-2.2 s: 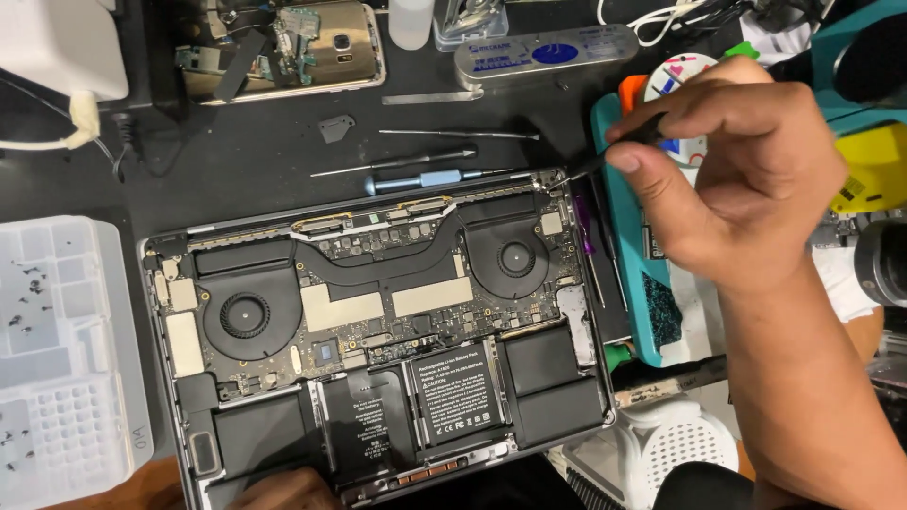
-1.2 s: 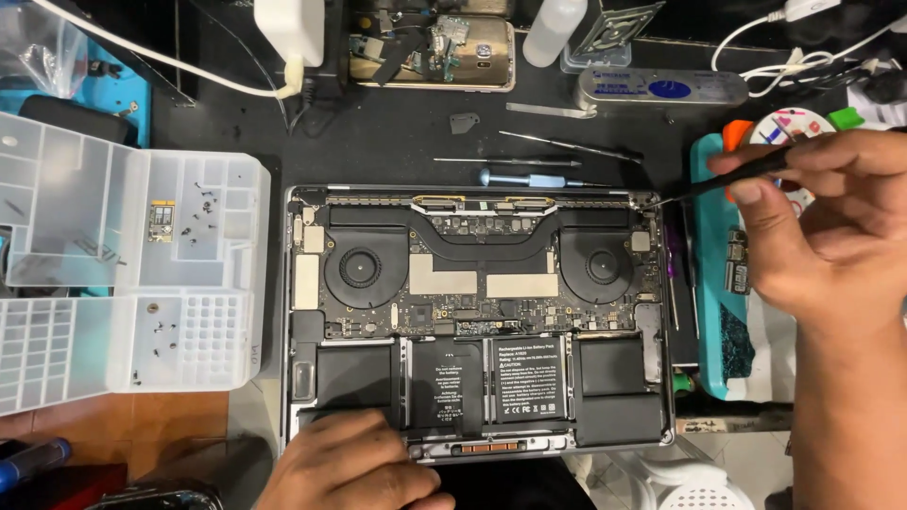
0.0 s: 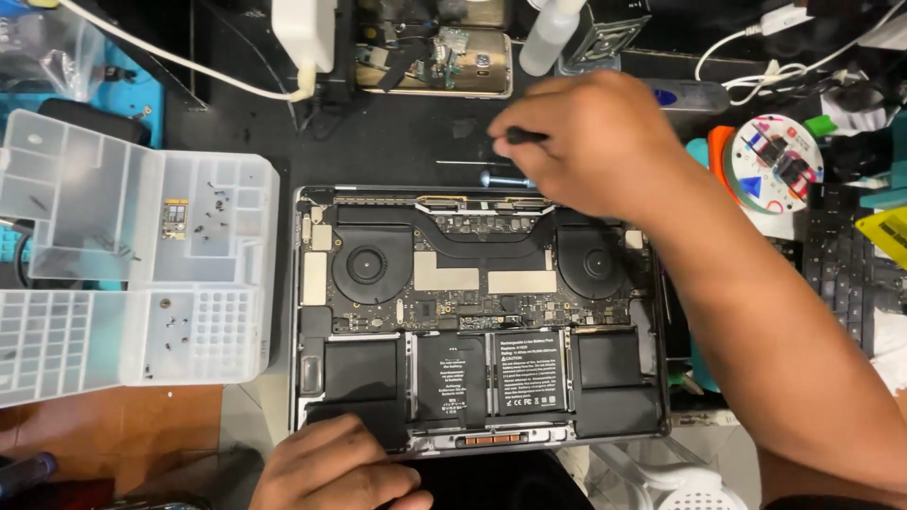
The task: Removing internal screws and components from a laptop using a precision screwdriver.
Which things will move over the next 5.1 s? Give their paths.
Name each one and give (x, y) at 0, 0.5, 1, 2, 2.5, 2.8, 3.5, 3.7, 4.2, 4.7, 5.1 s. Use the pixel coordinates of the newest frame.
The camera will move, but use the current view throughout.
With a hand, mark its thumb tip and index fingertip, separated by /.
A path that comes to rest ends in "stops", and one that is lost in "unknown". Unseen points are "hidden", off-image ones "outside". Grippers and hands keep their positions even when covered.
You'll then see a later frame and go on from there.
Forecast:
black tweezers: (522, 136) (526, 113) (660, 211) (653, 210) (642, 197) (663, 191) (660, 185) (651, 185) (676, 179) (702, 132) (708, 89)
small black hinge cover: (463, 127) (546, 159) (632, 192) (630, 201) (624, 195) (635, 194) (634, 213) (630, 217) (635, 214) stops
left hand: (445, 486)/(408, 480) (384, 461)/(384, 477) (405, 447)/(416, 421) (364, 341)/(368, 326) (397, 442)/(405, 413) (399, 450)/(407, 420) (461, 423)/(464, 375) (453, 436)/(462, 375) (445, 434)/(458, 377) (458, 430)/(461, 381) (457, 453)/(463, 377)
right hand: (505, 140)/(496, 134) (515, 122)/(503, 108) (657, 213)/(645, 193) (662, 215)/(638, 195) (652, 203)/(628, 185) (675, 200)/(644, 177) (632, 194)/(634, 201) (627, 198)/(629, 202) (655, 195)/(642, 186) (718, 145)/(706, 159) (704, 105)/(705, 71)

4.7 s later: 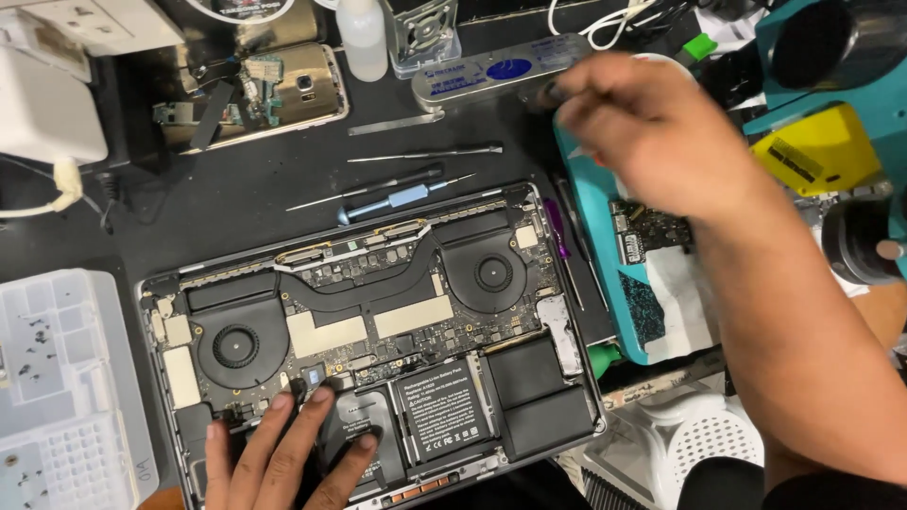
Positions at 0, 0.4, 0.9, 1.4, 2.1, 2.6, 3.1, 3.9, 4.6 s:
black tweezers: (550, 96) (506, 62) (422, 95) (439, 126) (658, 176) (656, 218) (568, 211) hidden hidden
thin black-handled screwdriver: (428, 154) (428, 154) (428, 154) (429, 153) (481, 145) stops
left hand: (383, 480)/(375, 428) outside/(350, 441) (223, 247)/(197, 276) (247, 183)/(260, 182) (266, 339)/(261, 354) (408, 445)/(405, 447) (406, 491)/outside outside (429, 497)/(413, 492)
right hand: (570, 107)/(563, 125) (511, 81)/(492, 44) (486, 147)/(440, 138) (478, 162)/(486, 149) (677, 183)/(691, 176) (635, 227)/(672, 188) (581, 213)/(580, 157) (588, 307)/(538, 194) (583, 286)/(558, 187)

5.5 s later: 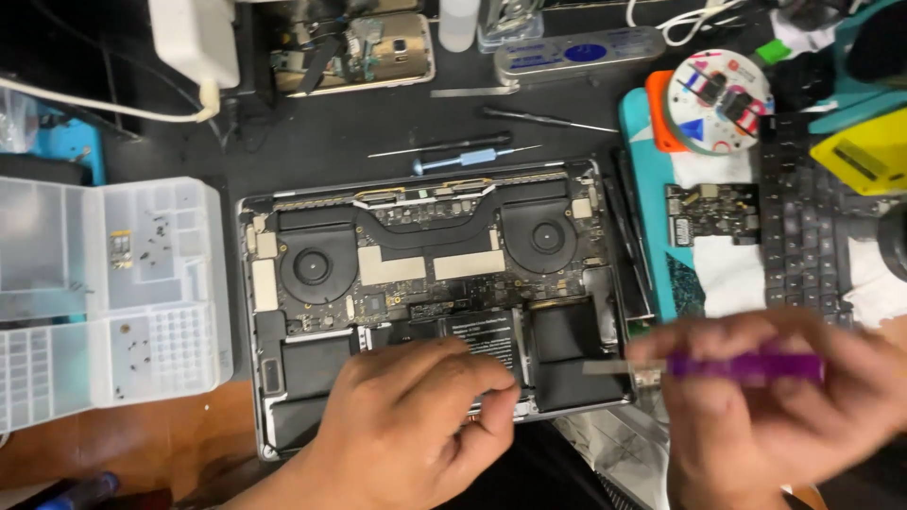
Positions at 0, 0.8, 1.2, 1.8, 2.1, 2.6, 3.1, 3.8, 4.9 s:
purple-handled screwdriver: (716, 367) (652, 450) (647, 455) (652, 418) (680, 287) (674, 298) (636, 319) (584, 338) (475, 337)
left hand: (505, 381)/(498, 380) (505, 385)/(504, 395) (514, 384)/(506, 395) (514, 385)/(504, 364) (486, 355)/(479, 341) (460, 342)/(458, 344) (439, 351)/(434, 346) (408, 355)/(405, 341) (423, 360)/(413, 332)
right hand: (701, 378)/(822, 338) (755, 462)/(648, 403) (700, 471)/(634, 406) (636, 421)/(730, 460) (670, 285)/(766, 300) (668, 299)/(756, 312) (633, 323)/(700, 319) (573, 334)/(613, 371) (479, 363)/(494, 336)

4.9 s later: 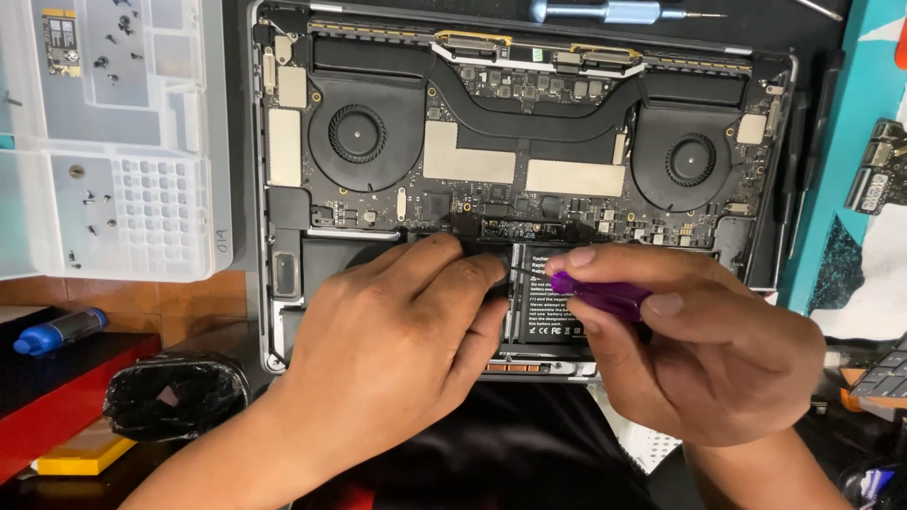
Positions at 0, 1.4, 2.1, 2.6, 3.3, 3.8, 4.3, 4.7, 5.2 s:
purple-handled screwdriver: (592, 292) (586, 307) (666, 386) (666, 388) outside outside outside outside outside
left hand: (503, 304)/(493, 262) (515, 290)/(500, 268) (542, 310)/(523, 312) (549, 314)/(531, 317) (703, 256)/(644, 279) (787, 70)/(794, 72) (699, 67)/(750, 66) (696, 70)/(745, 63) (695, 66)/(744, 61)
right hand: (581, 324)/(647, 307) (582, 353)/(634, 326) (772, 414)/(663, 353) (757, 421)/(664, 359) (845, 315)/outside outside outside (890, 12)/outside (861, 29)/outside

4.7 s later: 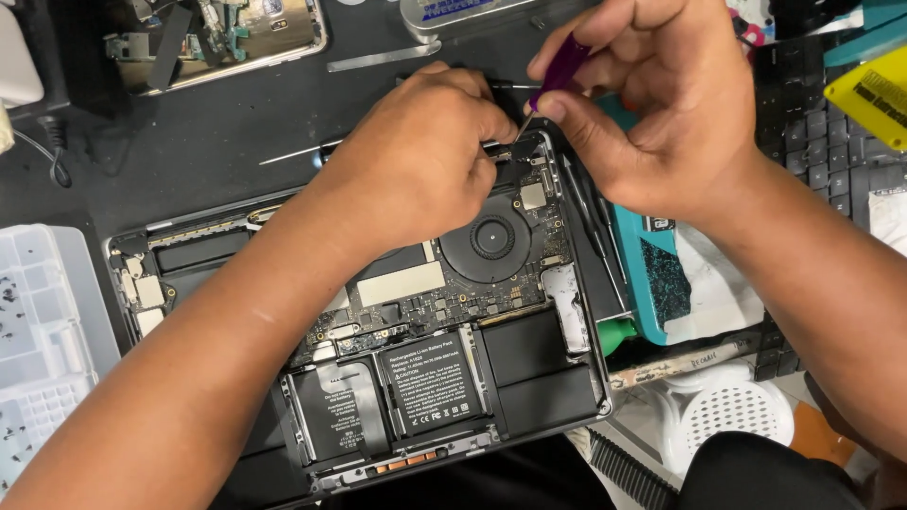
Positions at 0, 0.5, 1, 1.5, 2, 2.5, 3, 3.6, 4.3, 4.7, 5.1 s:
purple-handled screwdriver: (554, 79) (549, 88) (534, 94) (538, 98) (559, 98) (546, 101) (532, 106) (520, 107) (529, 101) (623, 401) (574, 478)
left hand: (475, 157)/(518, 135) (474, 154)/(516, 135) (439, 135)/(495, 111) (181, 108)/(167, 139) (226, 117)/(222, 108) (214, 133)/(243, 126) (261, 149)/(256, 159) (316, 382)/(303, 392) (344, 418)/(337, 415) (372, 432)/(361, 434) (398, 448)/(388, 462)
right hand: (542, 105)/(597, 46) (536, 117)/(583, 61) (532, 105)/(567, 59) (527, 117)/(584, 61) (531, 122)/(585, 69) (512, 99)/(582, 98) (539, 103)/(555, 78) (514, 99)/(547, 82) (522, 129)/(559, 74) (631, 409)/(793, 417) (691, 489)/(570, 438)

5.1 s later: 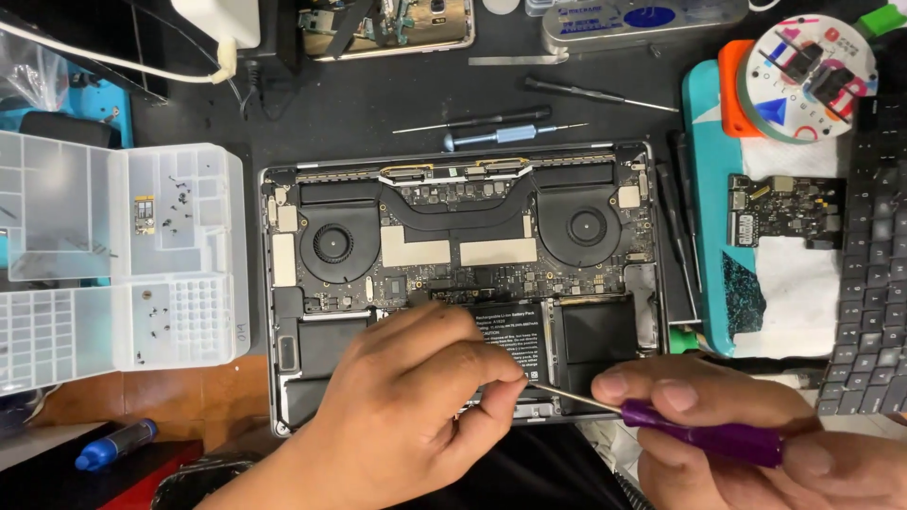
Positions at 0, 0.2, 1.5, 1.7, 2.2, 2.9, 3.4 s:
purple-handled screwdriver: (666, 422) (656, 424) (653, 424) (693, 330) (728, 99) (707, 102) (697, 105)
left hand: (513, 368)/(504, 378) (519, 374)/(509, 381) (535, 361)/(529, 363) (578, 311)/(573, 303) (599, 148)/(637, 149) (596, 149)/(629, 151) (590, 147)/(628, 148)
right hand: (782, 440)/(667, 387) (772, 441)/(657, 393) (739, 454)/(647, 387) (658, 324)/(826, 328) (712, 118)/(797, 76) (684, 128)/(752, 80) (673, 132)/(737, 85)

